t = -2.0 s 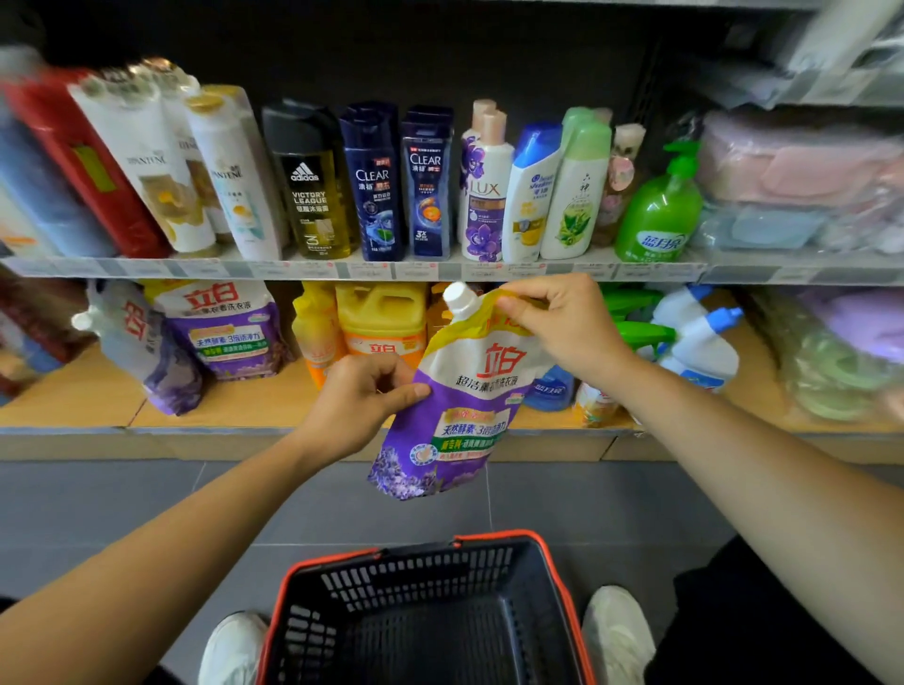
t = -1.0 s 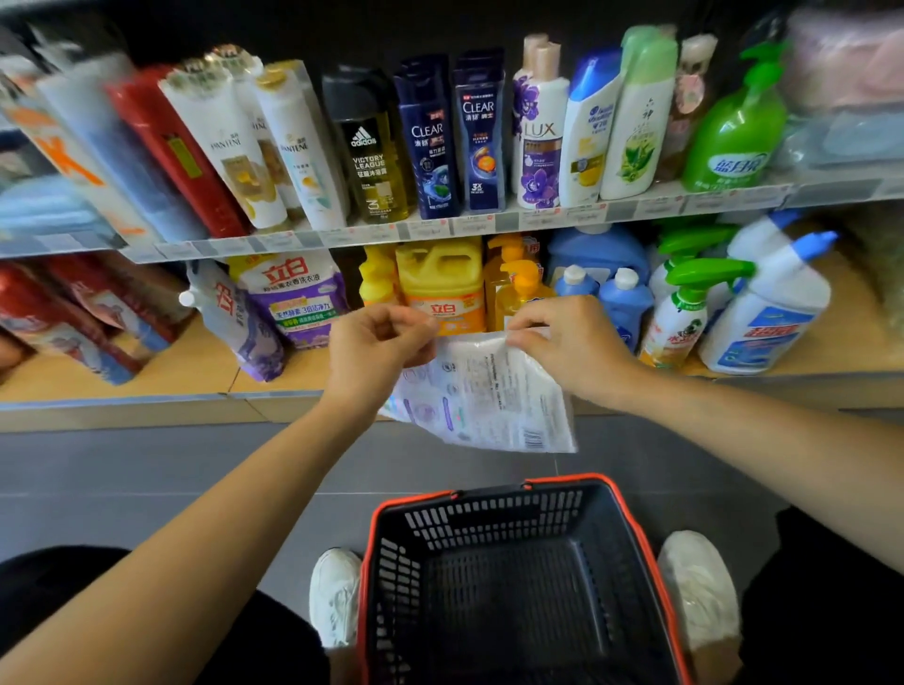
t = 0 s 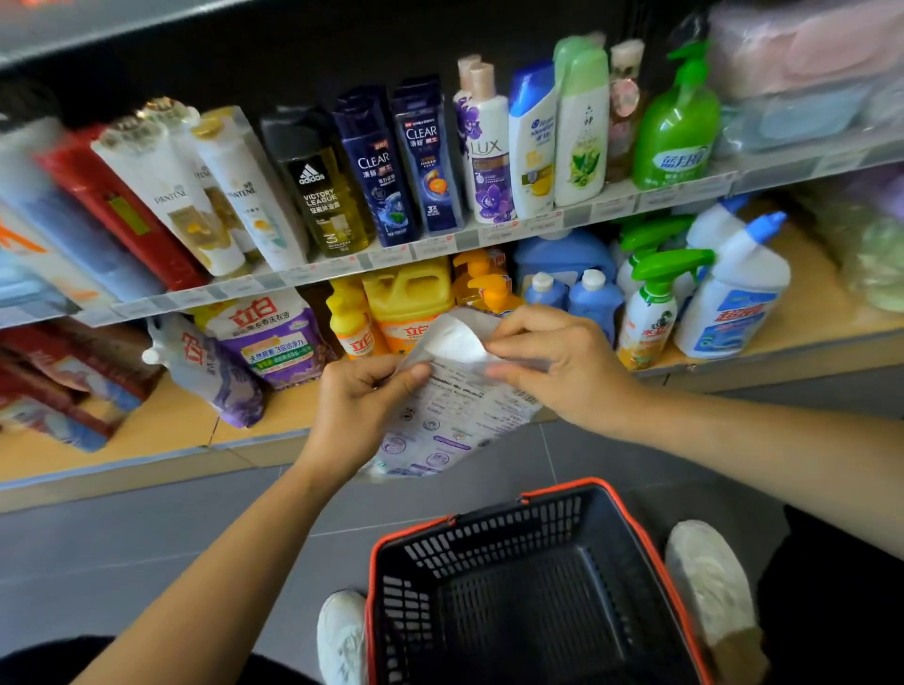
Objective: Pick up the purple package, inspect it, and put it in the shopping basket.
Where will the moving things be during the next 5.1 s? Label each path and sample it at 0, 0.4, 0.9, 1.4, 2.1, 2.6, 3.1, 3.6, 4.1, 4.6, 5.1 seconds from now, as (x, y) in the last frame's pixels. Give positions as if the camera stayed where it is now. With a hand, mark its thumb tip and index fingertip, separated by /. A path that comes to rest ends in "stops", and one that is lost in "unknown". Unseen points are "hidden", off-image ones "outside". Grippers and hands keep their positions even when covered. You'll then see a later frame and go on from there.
purple and yellow detergent pouch: (452, 403) (503, 427) (435, 400) (420, 416) (458, 433) (437, 414) (411, 408) (433, 471) (472, 427) (503, 401) (516, 371)
left hand: (424, 367)/(434, 377) (459, 401)/(467, 386) (399, 352)/(412, 362) (364, 350)/(381, 352) (398, 366)/(418, 371) (379, 346)/(397, 348) (374, 321)/(391, 329) (409, 357)/(409, 376) (404, 328)/(409, 330) (437, 346)/(403, 345) (421, 374)/(394, 351)
right hand: (489, 370)/(483, 346) (491, 367)/(485, 355) (523, 394)/(493, 342) (528, 367)/(537, 367) (495, 390)/(514, 390) (534, 408)/(500, 363) (496, 391)/(497, 386) (433, 478)/(432, 426) (475, 361)/(512, 386) (498, 349)/(501, 361) (517, 314)/(525, 330)

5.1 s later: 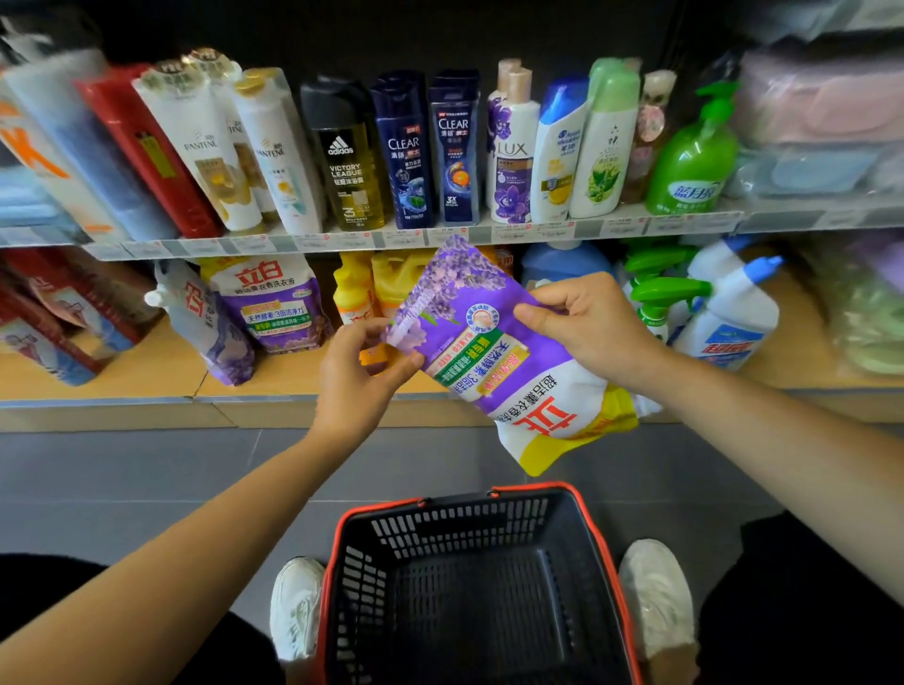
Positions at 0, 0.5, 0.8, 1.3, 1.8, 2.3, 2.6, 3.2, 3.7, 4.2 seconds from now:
purple and yellow detergent pouch: (508, 360) (489, 346) (486, 347) (430, 410) (379, 428) (433, 428) (404, 412) (372, 424) (378, 432) (378, 432)
purple and yellow detergent pouch: (273, 299) (273, 299) (273, 299) (273, 299) (273, 299) (273, 299) (273, 299) (268, 300) (290, 308) (287, 314)
left hand: (417, 353)/(394, 328) (501, 471)/(503, 457) (450, 435)/(448, 449) (371, 374)/(370, 381) (404, 374)/(398, 377) (392, 389)/(387, 361) (287, 343)/(287, 349) (280, 327)/(252, 316) (297, 346)/(274, 342) (243, 299)/(244, 307)
right hand: (517, 309)/(522, 326) (523, 298)/(509, 299) (520, 307)/(513, 301) (501, 397)/(513, 405) (448, 395)/(437, 348) (433, 382)/(449, 391) (402, 372)/(423, 388) (413, 410)/(428, 415) (365, 323)/(378, 280) (353, 318)/(345, 267)

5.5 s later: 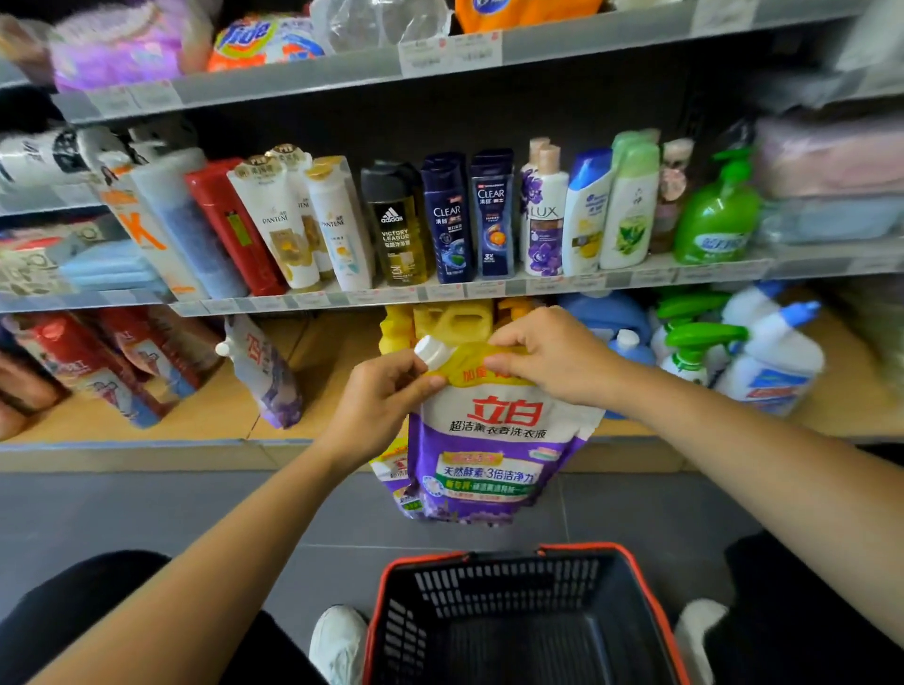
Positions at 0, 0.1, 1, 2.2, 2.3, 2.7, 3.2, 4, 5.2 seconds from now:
purple and yellow detergent pouch: (494, 438) (515, 441) (563, 456) (496, 440) (480, 445) (495, 411) (506, 387) (513, 344) (539, 555)
left hand: (444, 373)/(427, 386) (458, 378)/(455, 376) (500, 401)/(509, 380) (483, 384)/(486, 394) (477, 375)/(478, 383) (469, 344)/(468, 335) (492, 408)/(462, 337) (465, 439)/(473, 448) (511, 460)/(517, 454)
right hand: (483, 358)/(508, 372) (498, 363)/(518, 379) (543, 386)/(534, 390) (512, 400)/(526, 395) (479, 448)/(490, 423) (505, 375)/(522, 407) (537, 345)/(525, 356) (565, 343)/(546, 340) (537, 425)/(528, 422)

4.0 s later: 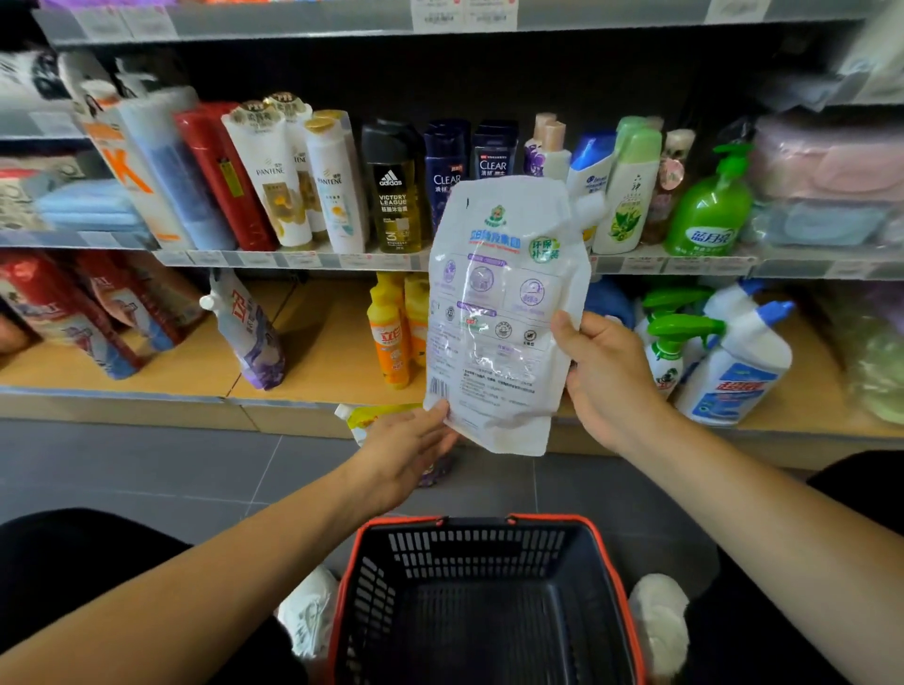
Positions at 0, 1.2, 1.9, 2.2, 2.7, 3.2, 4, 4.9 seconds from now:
purple and yellow detergent pouch: (504, 314) (509, 503) (557, 433) (564, 424) (566, 408) (559, 430) (538, 419) (461, 403)
left hand: (448, 406)/(455, 415) (493, 424)/(499, 419) (543, 524)/(528, 406) (507, 505)/(515, 414) (457, 423)/(452, 414) (483, 431)/(482, 432) (490, 376)/(479, 389) (438, 307)/(439, 324)
right hand: (554, 318)/(536, 314) (520, 395)/(511, 391) (557, 365)/(545, 347) (585, 341)/(579, 334) (599, 331)/(595, 320) (583, 343)/(580, 333) (614, 325)/(607, 316) (511, 491)/(525, 485)

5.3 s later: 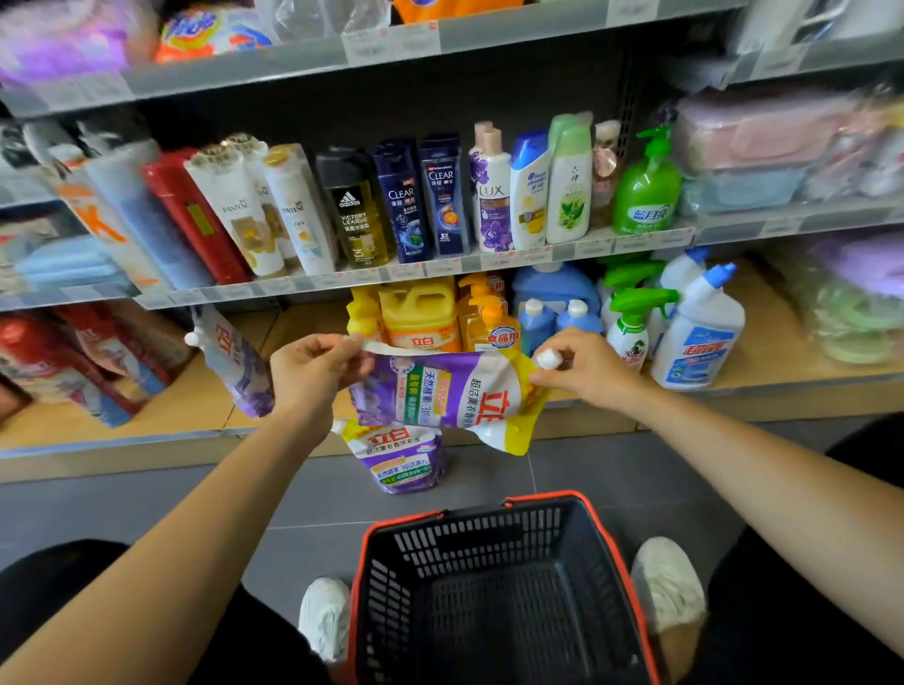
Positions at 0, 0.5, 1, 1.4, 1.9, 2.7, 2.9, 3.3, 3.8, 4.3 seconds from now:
purple and yellow detergent pouch: (445, 393) (535, 429) (422, 427) (308, 383) (284, 354) (317, 342) (326, 339) (325, 345) stops
slim yellow dish soap bottle: (366, 316) (366, 316) (366, 316) (366, 316) (366, 316) (323, 341) (318, 338) (320, 339) (333, 342) (340, 340)
small white screw cap: (192, 339) (192, 339) (192, 339) (192, 339) (192, 339) (192, 339) (192, 339) (192, 339) (190, 338) (172, 322)
left hand: (357, 338)/(358, 350) (442, 412)/(439, 390) (383, 391)/(389, 402) (239, 357)/(251, 363) (226, 343)/(232, 351) (331, 360)/(275, 364) (336, 379)/(316, 370) (330, 392)/(322, 374) (246, 369)/(214, 389) (193, 358)/(202, 371)
right hand: (532, 379)/(542, 367) (487, 392)/(487, 378) (442, 389)/(434, 356) (333, 326)/(355, 338) (281, 302)/(296, 315) (368, 340)/(357, 311) (362, 345)/(350, 321) (359, 343)/(345, 321) (360, 358)/(345, 337) (350, 356)/(338, 330)

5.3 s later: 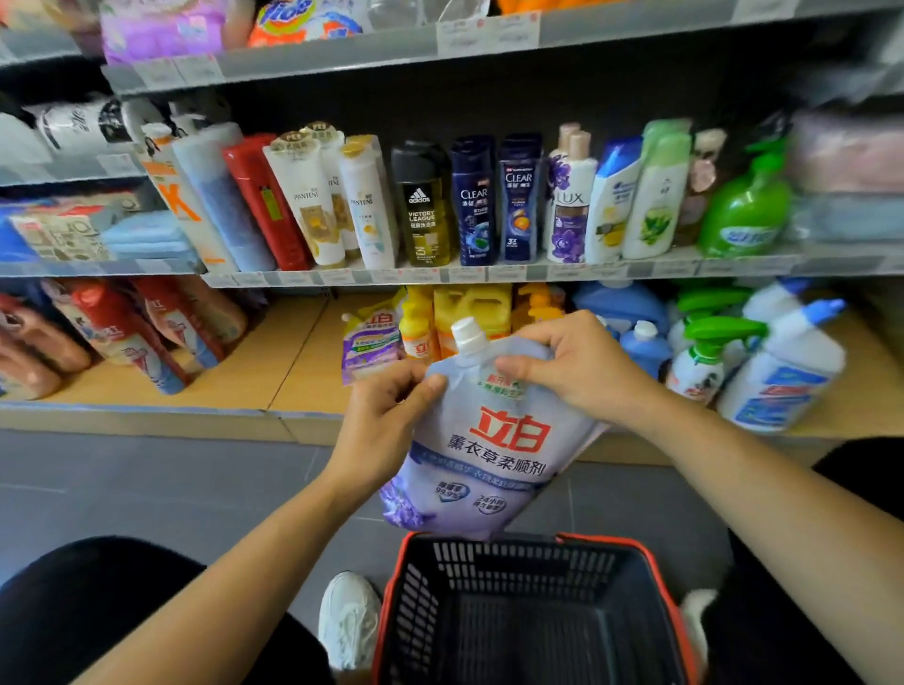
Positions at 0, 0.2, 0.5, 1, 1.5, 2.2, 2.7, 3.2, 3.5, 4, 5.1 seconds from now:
pale lavender fabric softener pouch: (487, 438) (535, 455) (563, 474) (575, 482) (572, 495) (568, 489) (566, 481) (567, 484) (564, 481) (563, 479) (555, 479)
small white screw cap: (468, 333) (488, 366) (509, 394) (520, 410) (512, 416) (512, 412) (511, 405) (508, 405) (506, 405) (487, 388) (503, 404)
left hand: (439, 377)/(432, 406) (472, 392)/(482, 374) (503, 398)/(521, 378) (521, 397)/(519, 410) (503, 382)/(518, 402) (509, 402)/(510, 408) (488, 371)/(492, 401) (471, 406)/(509, 378) (487, 417)/(514, 391) (477, 388)/(496, 384) (500, 408)/(511, 371)
right hand: (494, 363)/(503, 372) (524, 388)/(533, 400) (541, 404)/(554, 414) (549, 413)/(577, 431) (543, 421)/(561, 434) (542, 416)/(556, 434) (545, 410)/(543, 413) (543, 410)/(554, 419) (541, 410)/(551, 419) (541, 402)/(544, 410) (537, 408)/(540, 414)

